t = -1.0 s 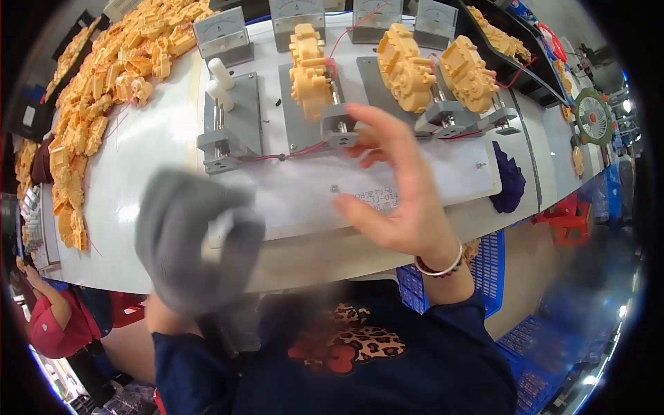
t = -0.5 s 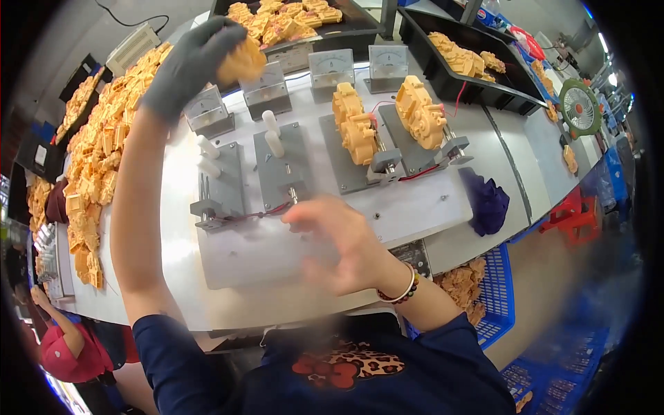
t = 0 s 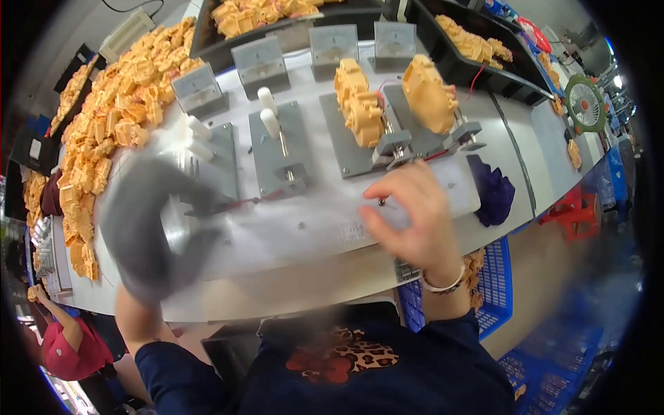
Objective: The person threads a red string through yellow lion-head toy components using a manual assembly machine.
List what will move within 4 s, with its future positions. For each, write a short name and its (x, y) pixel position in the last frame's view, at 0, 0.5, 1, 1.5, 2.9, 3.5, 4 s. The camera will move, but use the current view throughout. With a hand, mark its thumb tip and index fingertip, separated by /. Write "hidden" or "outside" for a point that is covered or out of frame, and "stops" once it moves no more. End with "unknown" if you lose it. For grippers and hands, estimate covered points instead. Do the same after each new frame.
left hand: (214, 205)/(210, 176) (236, 246)/(228, 239) (234, 246)/(229, 237) (240, 254)/(233, 246) outside (229, 264)/(223, 253) (230, 254)/(225, 244)
right hand: (367, 208)/(372, 193) (387, 200)/(389, 193) (388, 209)/(391, 202) (406, 205)/(423, 158) (392, 203)/(414, 145) (451, 182)/(451, 173) (454, 181)/(454, 179)

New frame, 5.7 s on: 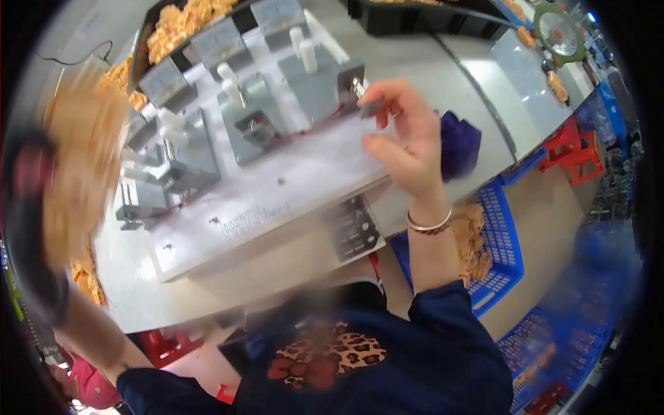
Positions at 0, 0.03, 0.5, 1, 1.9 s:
yellow plastic toy component: (83, 161) (83, 239) (252, 380) (280, 346) hidden
left hand: (65, 172)/(79, 141) (72, 244)/(73, 220) (249, 371)/(249, 372) (241, 379)/(240, 379) (128, 162)/(97, 169)
right hand: (367, 139)/(361, 102) (364, 137)/(356, 99) (407, 90)/(414, 50) (394, 116)/(387, 90) (284, 264)/(268, 266)

